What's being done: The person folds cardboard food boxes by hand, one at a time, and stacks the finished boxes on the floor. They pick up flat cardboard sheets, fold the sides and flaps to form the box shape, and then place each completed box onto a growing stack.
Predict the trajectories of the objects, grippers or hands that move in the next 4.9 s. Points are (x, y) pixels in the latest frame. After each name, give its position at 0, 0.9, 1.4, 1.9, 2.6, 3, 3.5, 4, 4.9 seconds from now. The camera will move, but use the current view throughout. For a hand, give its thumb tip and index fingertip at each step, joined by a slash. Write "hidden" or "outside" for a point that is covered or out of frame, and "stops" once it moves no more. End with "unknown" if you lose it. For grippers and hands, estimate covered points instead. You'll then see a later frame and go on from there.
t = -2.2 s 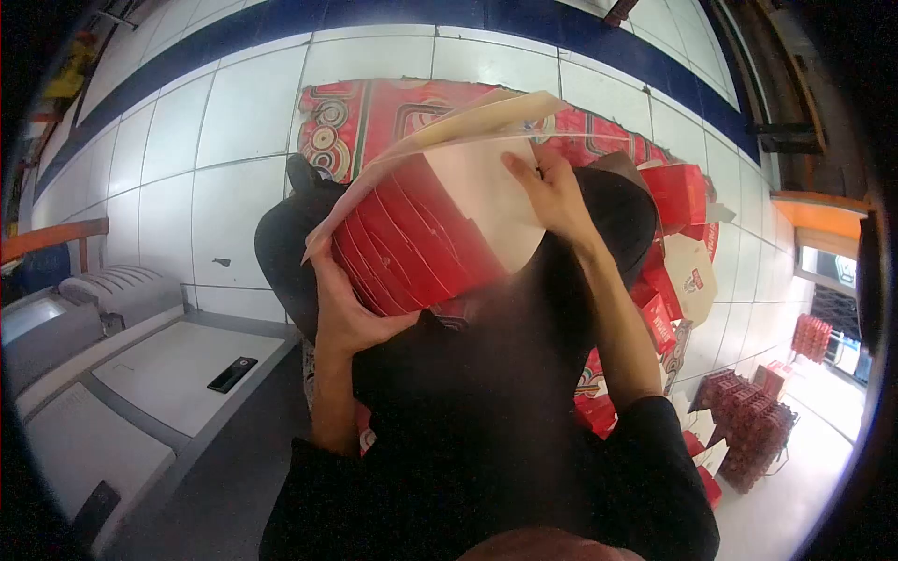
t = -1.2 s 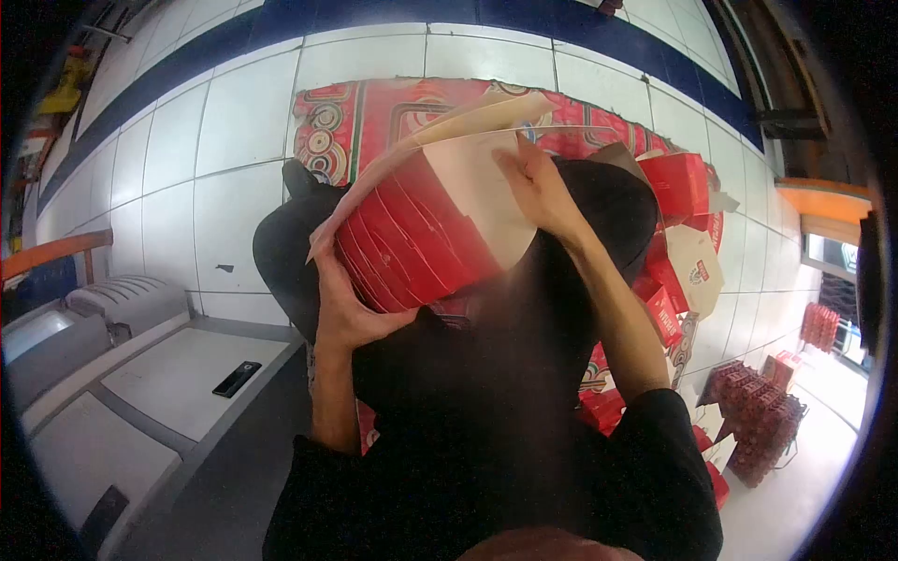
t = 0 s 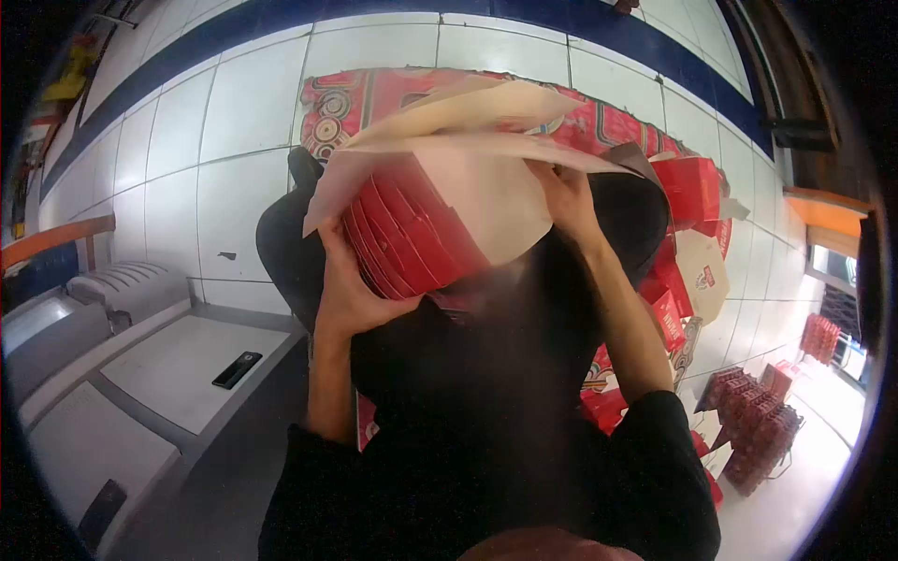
stack of nested red food boxes: (421, 217) (429, 208) (431, 213) (433, 215) (436, 200) (432, 201) (462, 198) (440, 196) (418, 195)
red cardboard food box: (688, 189) (688, 189) (688, 189) (688, 189) (688, 189) (688, 189) (688, 189) (713, 175) (501, 129)
left hand: (424, 285)/(348, 188) (429, 283)/(355, 185) (425, 290)/(356, 188) (424, 289)/(356, 188) (437, 274)/(362, 180) (441, 271)/(364, 180) (443, 273)/(366, 184) (441, 267)/(360, 183) (434, 264)/(353, 182)
right hand: (526, 145)/(514, 137) (508, 146)/(513, 142) (519, 148)/(522, 143) (519, 155)/(526, 141) (529, 148)/(539, 147) (480, 211)/(475, 213) (574, 202)/(573, 186) (734, 164)/(732, 157) (554, 227)/(540, 165)

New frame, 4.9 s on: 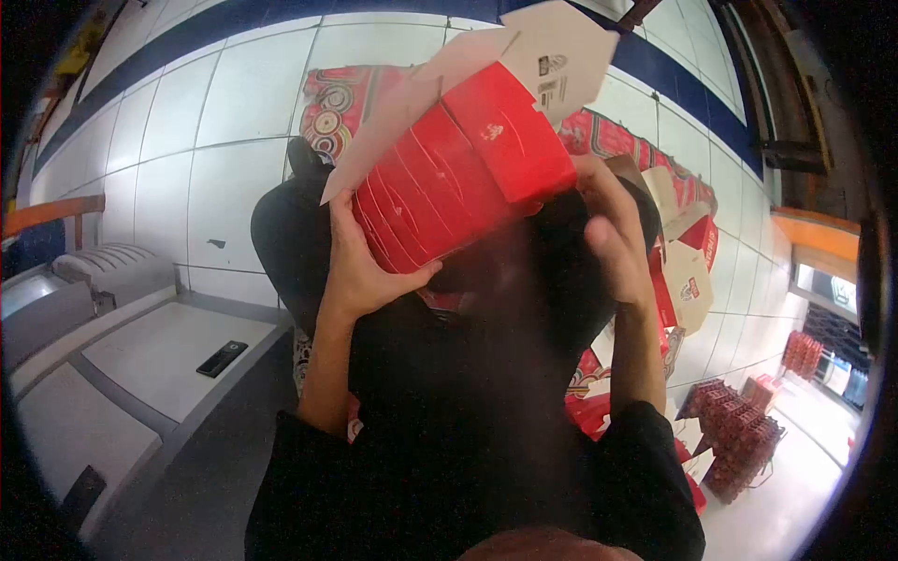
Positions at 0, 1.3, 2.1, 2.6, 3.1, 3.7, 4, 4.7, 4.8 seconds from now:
stack of nested red food boxes: (421, 189) (438, 200) (454, 220) (456, 224) (455, 212) (464, 215) (481, 214) (461, 193) (464, 187)
red cardboard food box: (512, 129) (517, 162) (524, 201) (523, 207) hidden hidden hidden hidden hidden
red cardboard food box: (673, 208) (673, 208) (673, 208) (673, 208) (673, 208) (673, 208) (673, 208) (653, 186) (662, 183)
left hand: (433, 259)/(358, 172) (429, 273)/(362, 176) (436, 285)/(378, 197) (435, 284)/(371, 191) (435, 287)/(373, 188) (442, 285)/(389, 183) (443, 291)/(388, 194) (441, 278)/(372, 184) (442, 274)/(372, 181)
right hand: (557, 225)/(546, 166) (516, 194)/(508, 185) (546, 170)/(541, 162) (550, 152)/(539, 152) (539, 156)/(537, 145) (545, 191)/(540, 172) (549, 194)/(544, 170) (684, 177)/(695, 160) (686, 160)/(695, 140)

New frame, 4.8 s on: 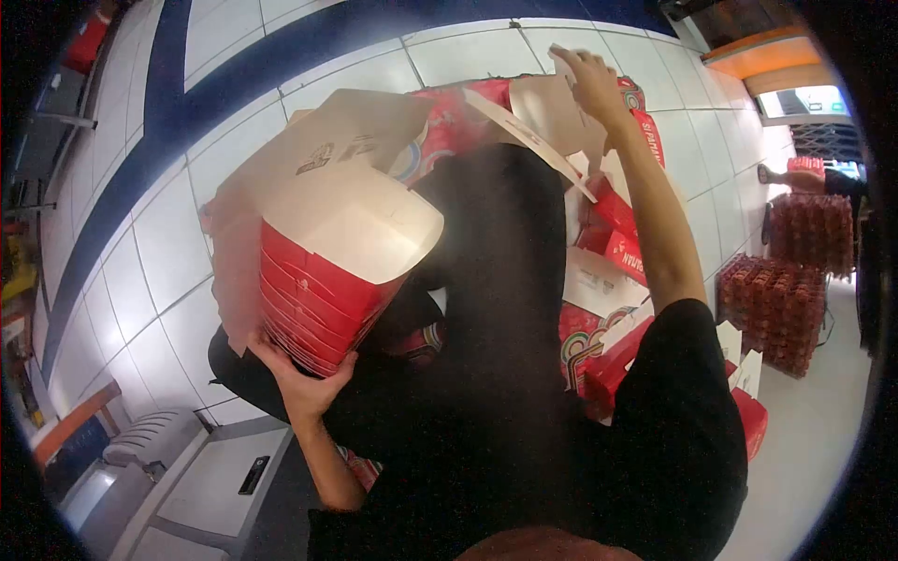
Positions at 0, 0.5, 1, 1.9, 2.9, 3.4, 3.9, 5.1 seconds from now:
stack of nested red food boxes: (330, 266) (317, 265) (316, 265) (344, 295) (342, 290) (340, 293) (337, 289) (292, 252)
red cardboard food box: (554, 112) (558, 98) (535, 104) (370, 207) (366, 222) (370, 229) (370, 234) hidden
left hand: (353, 350)/(255, 311) (346, 343)/(248, 305) (343, 340)/(250, 301) (361, 357)/(262, 317) (362, 362)/(262, 332) (357, 361)/(257, 332) (357, 365)/(259, 328) (296, 316)/(244, 297)
right hand: (566, 72)/(563, 45) (494, 100)/(502, 90) (491, 102)/(494, 96) (380, 214)/(362, 162) (420, 189)/(426, 176) (417, 196)/(417, 188) (404, 186)/(393, 174) (347, 253)/(323, 226)

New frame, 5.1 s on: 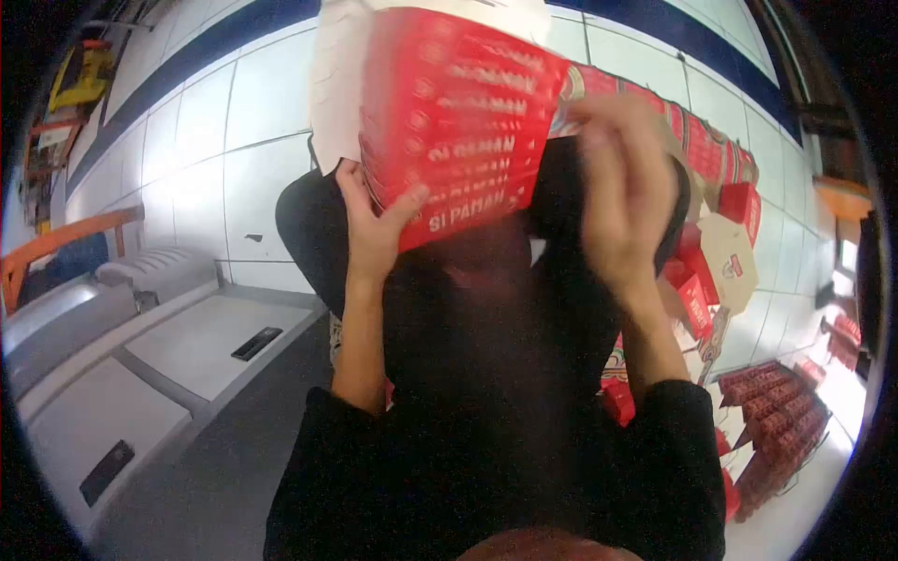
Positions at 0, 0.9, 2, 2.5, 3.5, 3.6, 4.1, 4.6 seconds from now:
stack of nested red food boxes: (452, 126) (447, 121) (455, 125) (459, 137) (457, 134) (459, 132) (480, 160) (485, 194)
red cardboard food box: (717, 262) (717, 262) (717, 262) (717, 262) (721, 227) (710, 228) (770, 185) (653, 111)
left hand: (426, 187)/(368, 148) (404, 172)/(368, 145) (407, 188)/(369, 150) (420, 216)/(370, 159) (432, 224)/(367, 160) (431, 225)/(366, 161) (461, 252)/(379, 176) (468, 277)/(386, 195)
right hand: (577, 137)/(568, 103) (492, 186)/(482, 142) (507, 154)/(522, 77) (675, 140)/(689, 112) (755, 218)/(751, 210) (720, 235)/(724, 225) (751, 195)/(756, 185) (642, 153)/(639, 116)

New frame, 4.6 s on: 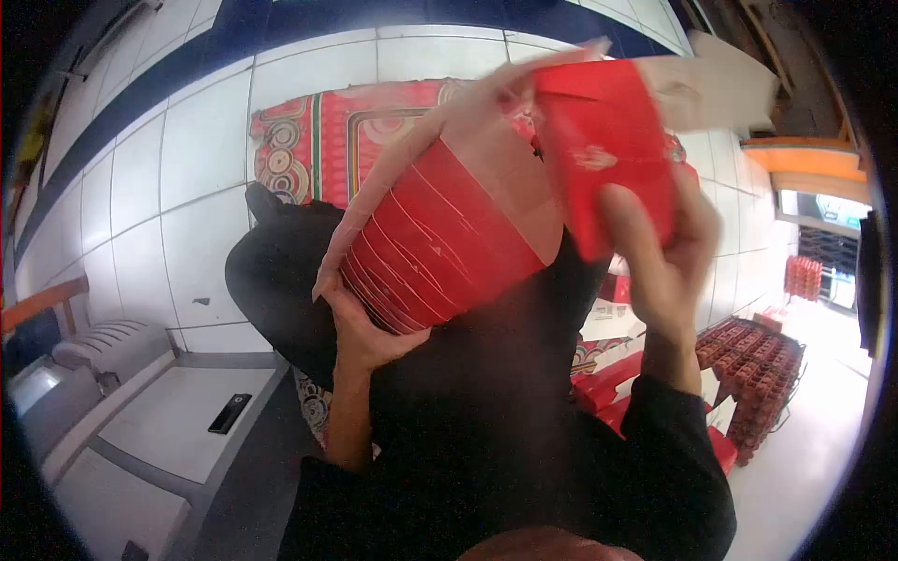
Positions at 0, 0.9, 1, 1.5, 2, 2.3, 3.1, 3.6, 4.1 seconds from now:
stack of nested red food boxes: (435, 231) (438, 245) (439, 249) (464, 250) (465, 249) (454, 255) (466, 253) (444, 145) (396, 114)
red cardboard food box: (606, 147) (528, 213) (518, 214) (532, 223) (524, 229) hidden hidden hidden hidden
left hand: (430, 314)/(340, 247) (426, 316)/(351, 250) (426, 317)/(352, 249) (418, 326)/(331, 257) (419, 326)/(328, 248) (410, 333)/(323, 248) (414, 327)/(341, 242) (389, 218)/(321, 130) (326, 130)/(310, 118)
right hand: (599, 188)/(591, 151) (530, 243)/(523, 218) (549, 237)/(531, 225) (575, 176)/(566, 147) (561, 175)/(556, 152) (552, 163)/(545, 146) (589, 179)/(584, 162) (577, 95)/(566, 87) (462, 107)/(452, 102)

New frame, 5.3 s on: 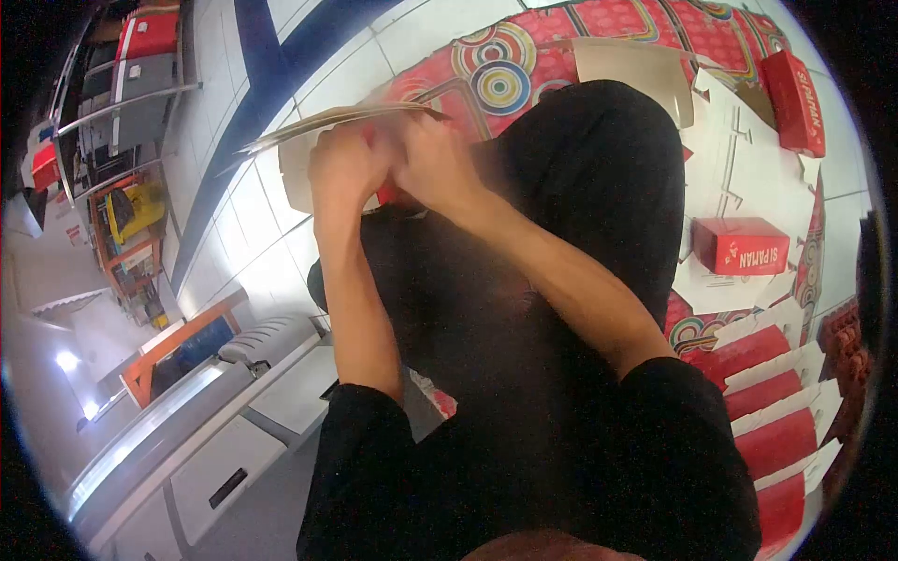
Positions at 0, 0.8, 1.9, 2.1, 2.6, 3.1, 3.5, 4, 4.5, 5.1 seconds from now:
stack of nested red food boxes: (351, 161) (363, 139) (318, 217) (302, 228) (329, 206) (321, 177) (320, 192) (352, 172) (346, 181) (342, 174)
red cardboard food box: (634, 70) (634, 70) (246, 298) (248, 264) (297, 226) (289, 200) hidden hidden hidden hidden
left hand: (382, 124)/(365, 126) (385, 191)/(374, 155) (339, 233)/(331, 221) (332, 237)/(324, 227) (337, 236)/(329, 228) (311, 225)/(294, 213) (341, 149)/(344, 149) (345, 146)/(337, 136) (356, 155)/(344, 140) (276, 199)/(268, 207)
right hand: (393, 136)/(392, 122) (632, 99)/(625, 89) (302, 296)/(299, 276) (307, 252)/(304, 240) (354, 226)/(349, 217) (372, 128)/(381, 99) (384, 186)/(388, 169) (377, 165)/(398, 152) (388, 166)/(396, 158) (419, 187)/(420, 157)

